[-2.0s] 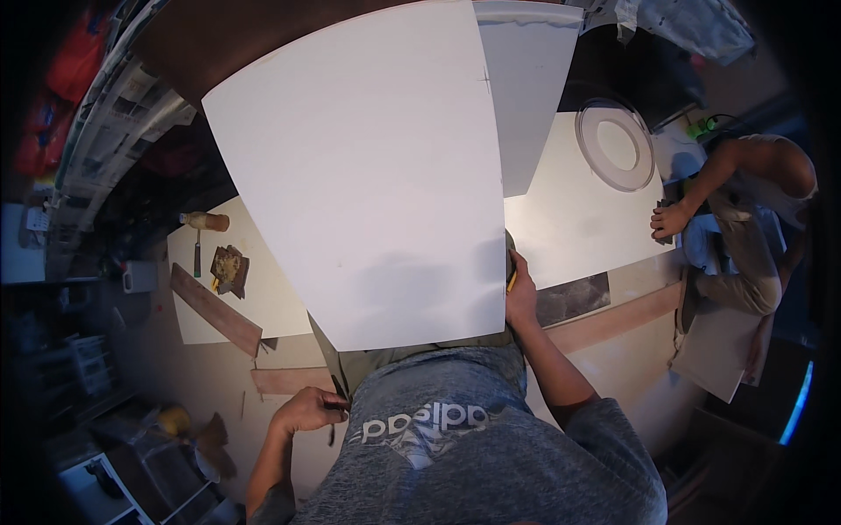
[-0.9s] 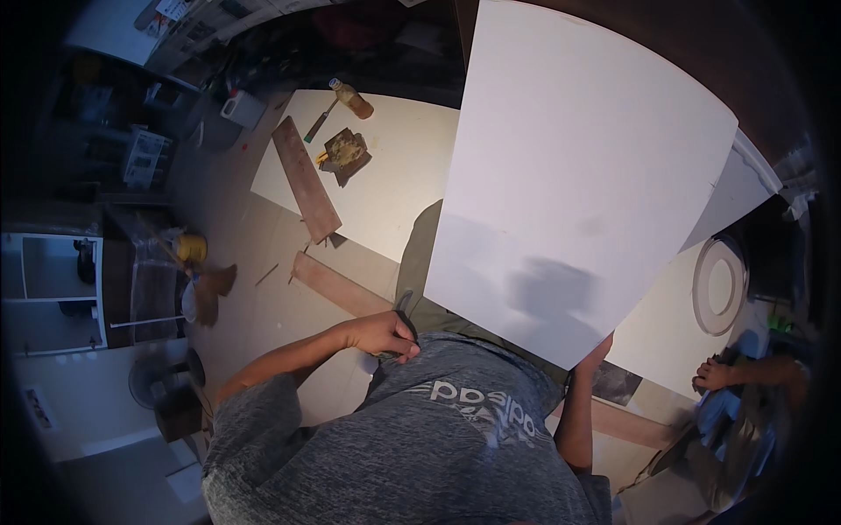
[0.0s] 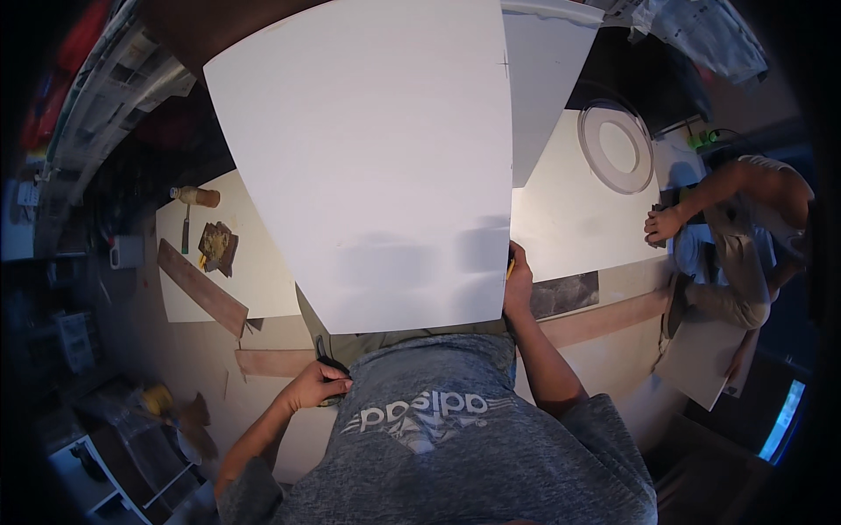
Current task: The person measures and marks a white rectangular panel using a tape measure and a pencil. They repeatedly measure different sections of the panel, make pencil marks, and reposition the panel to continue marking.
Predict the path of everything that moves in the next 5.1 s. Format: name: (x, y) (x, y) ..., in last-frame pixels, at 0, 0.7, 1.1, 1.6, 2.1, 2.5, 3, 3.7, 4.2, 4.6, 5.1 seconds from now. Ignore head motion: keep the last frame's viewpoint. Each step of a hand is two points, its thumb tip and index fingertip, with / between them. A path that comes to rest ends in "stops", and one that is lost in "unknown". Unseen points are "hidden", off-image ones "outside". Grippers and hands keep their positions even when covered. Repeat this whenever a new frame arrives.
white rectangular panel: (381, 164) (381, 164) (381, 164) (381, 164) (381, 164) (381, 164) (381, 164) (388, 160) (392, 158) (356, 162) (285, 185)
green tape measure: (328, 391) (325, 395) (325, 395) (323, 395) (324, 395) (326, 393) (268, 336) (279, 260) stops
yellow pencil: (510, 266) (504, 275) (505, 276) (508, 272) (508, 263) (506, 261) (557, 268) (560, 245) (563, 230) (563, 274) (584, 195)
left hand: (350, 387)/(350, 389) (345, 388)/(345, 390) (348, 387)/(344, 392) (343, 388)/(338, 392) (345, 384)/(344, 386) (347, 384)/(345, 386) (278, 331)/(274, 310) (263, 216)/(278, 216) (293, 193)/(319, 215) (261, 253)/(290, 263) (244, 321)/(265, 283)
right hand: (490, 260)/(508, 241) (483, 257)/(505, 247) (483, 258)/(506, 248) (486, 254)/(507, 244) (498, 261)/(506, 238) (483, 250)/(506, 238) (539, 225)/(528, 218) (534, 195)/(512, 198) (534, 182)/(514, 180) (535, 214)/(508, 222) (455, 131)/(460, 123)

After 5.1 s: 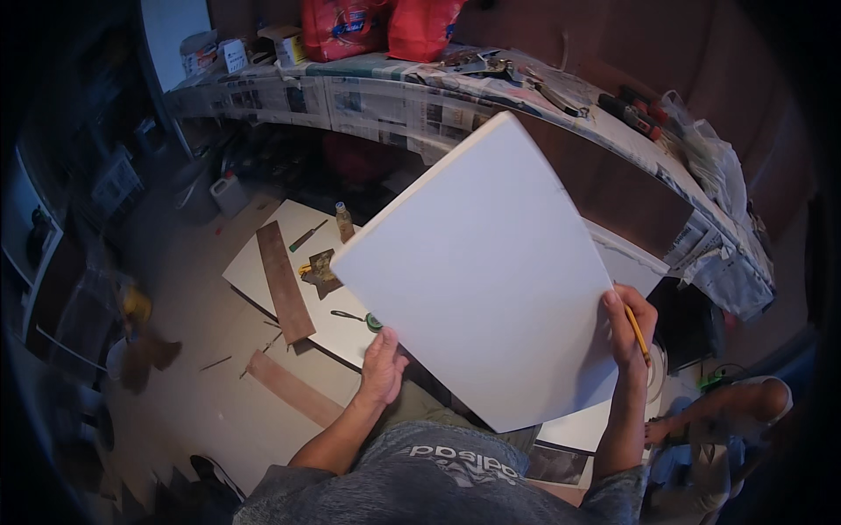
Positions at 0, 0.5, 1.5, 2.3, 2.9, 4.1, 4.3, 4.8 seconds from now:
white rectangular panel: (486, 276) (492, 342) (468, 372) (479, 382) (488, 382) (492, 369) (511, 346) (486, 306)
yellow pencil: (636, 332) (573, 308) (516, 360) (513, 400) (562, 395) (602, 425) (623, 416) (625, 405)
left hand: (384, 328)/(406, 320) (352, 347)/(377, 347) (389, 363)/(379, 386) (386, 366)/(361, 371) (412, 340)/(394, 319) (376, 335)/(381, 344) (373, 319)/(383, 320) (321, 267)/(331, 265)
right hand: (607, 293)/(601, 294) (540, 300)/(552, 304) (502, 348)/(511, 336) (500, 388)/(508, 377) (560, 374)/(574, 362) (591, 394)/(584, 400) (613, 382)/(608, 380) (615, 360)/(603, 360)

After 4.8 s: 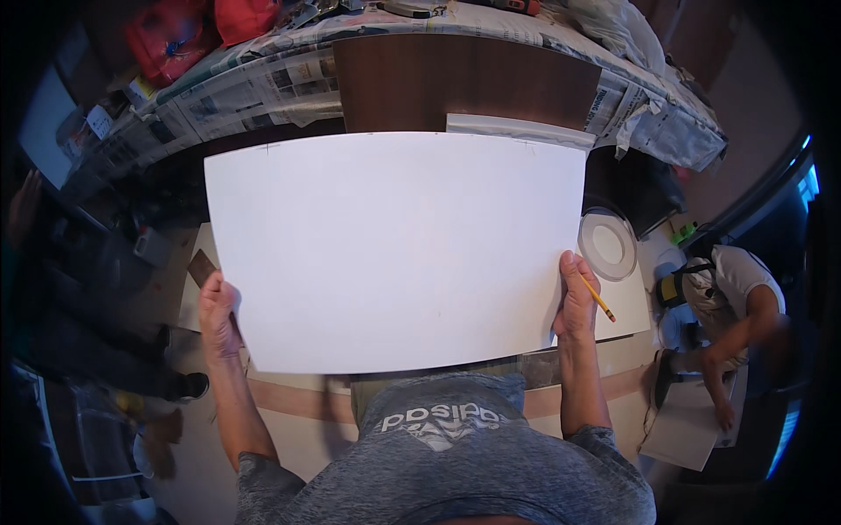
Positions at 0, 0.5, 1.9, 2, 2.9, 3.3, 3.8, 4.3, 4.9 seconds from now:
white rectangular panel: (401, 247) (283, 298) (369, 200) (371, 201) (398, 209) (403, 206) (403, 202) stops
yellow pencil: (597, 297) (528, 288) (493, 302) stops
left hand: (225, 284)/(236, 275) (34, 326)/(68, 234) (387, 89)/(356, 120) (394, 92)/(364, 123) (434, 117)/(409, 142) (441, 114)/(411, 135) (432, 113)/(416, 110) (382, 277)/(359, 253) (397, 335)/(355, 299)
right hand: (567, 252)/(554, 255) (480, 264)/(462, 275) (487, 293)/(503, 278) stops

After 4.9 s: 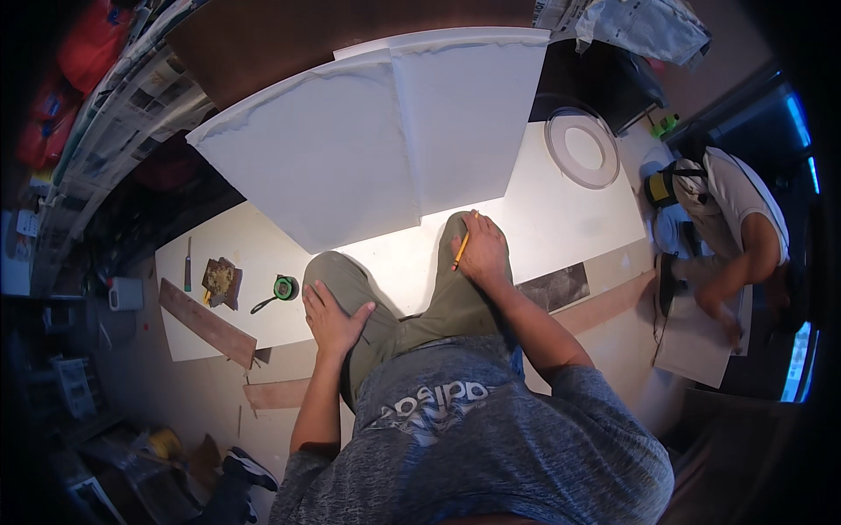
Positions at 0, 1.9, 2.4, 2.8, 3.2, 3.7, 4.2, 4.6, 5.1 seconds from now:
white rectangular panel: (326, 155) (330, 163) (327, 169) (333, 187) (339, 200) (330, 169) (334, 154) (332, 156) (325, 156)
left hand: (368, 307)/(315, 283) (272, 99)/(259, 75) (279, 127)/(263, 106) (278, 171)/(260, 148) (295, 200)/(260, 169) (305, 120)/(272, 118) (288, 106)/(265, 88) stops

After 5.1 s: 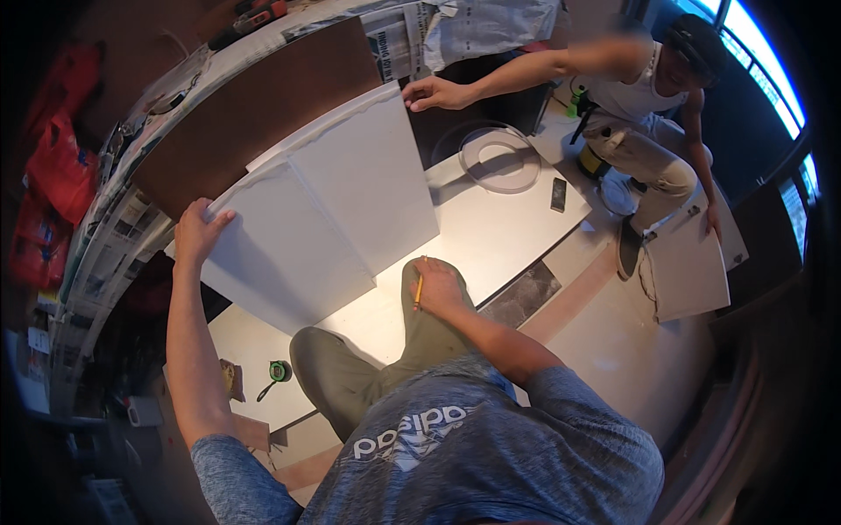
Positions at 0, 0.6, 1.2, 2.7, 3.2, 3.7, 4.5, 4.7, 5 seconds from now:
white rectangular panel: (279, 249) (276, 250) (283, 252) (281, 296) (298, 333) (301, 335) (275, 262) (278, 258) (278, 273)
white rectangular panel: (368, 177) (368, 177) (368, 177) (331, 191) (327, 199) (311, 213) (331, 186) (327, 190) (286, 192)
yellow pencil: (419, 289) (419, 291) (415, 291) (362, 122) (384, 135) (446, 203) (348, 114) (348, 113) (394, 197)
left hand: (231, 214)/(211, 208) (231, 216)/(211, 210) (227, 218)/(209, 209) (256, 299)/(228, 291) (278, 345)/(247, 332) (274, 350)/(248, 336) (240, 232)/(215, 225) (242, 225)/(219, 221) (252, 261)/(221, 254)
right hand: (414, 285)/(419, 264) (415, 285)/(419, 264) (414, 286)/(418, 265) (359, 123)/(358, 103) (372, 145)/(373, 121) (410, 191)/(407, 162) (351, 125)/(347, 104) (351, 127)/(347, 102) (364, 213)/(363, 180)

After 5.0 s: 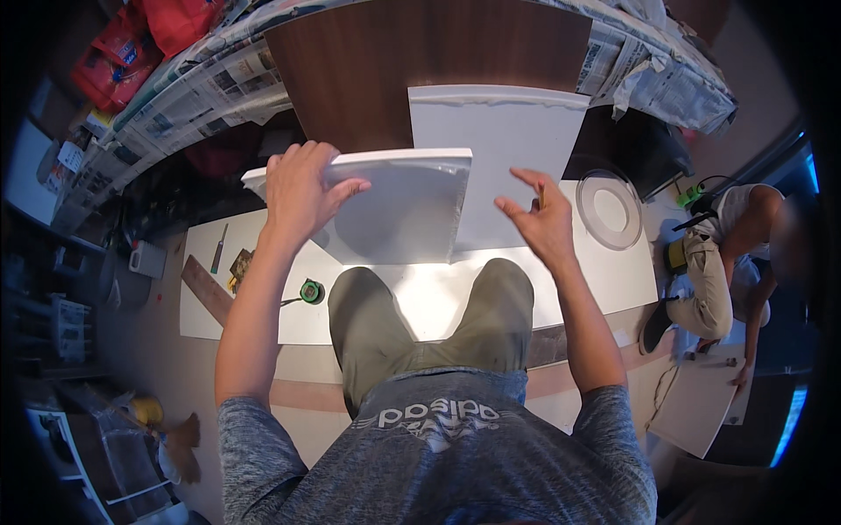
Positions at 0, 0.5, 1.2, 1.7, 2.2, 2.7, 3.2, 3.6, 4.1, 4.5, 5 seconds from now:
white rectangular panel: (374, 207) (376, 251) (491, 218) (526, 215) (499, 183) (502, 168) (490, 171) stops
yellow pencil: (536, 205) (498, 256) (604, 240) (620, 216) (594, 240) (505, 298) (483, 291) (501, 301) (514, 202) (500, 16) hidden
left hand: (364, 187)/(333, 161) (355, 244)/(340, 221) (493, 219)/(483, 192) (534, 207)/(522, 181) (520, 144)/(515, 116) (479, 156)/(470, 100) (350, 294)/(332, 282) (382, 338)/(333, 318) (385, 333)/(334, 319) stops
right hand: (501, 202)/(515, 171) (468, 250)/(471, 221) (581, 229)/(584, 217) (595, 210)/(600, 202) (572, 224)/(584, 215) (494, 304)/(507, 293) (483, 301)/(497, 295) (494, 304)/(508, 293) (505, 216)/(515, 211) (496, 39)/(504, 20) outside

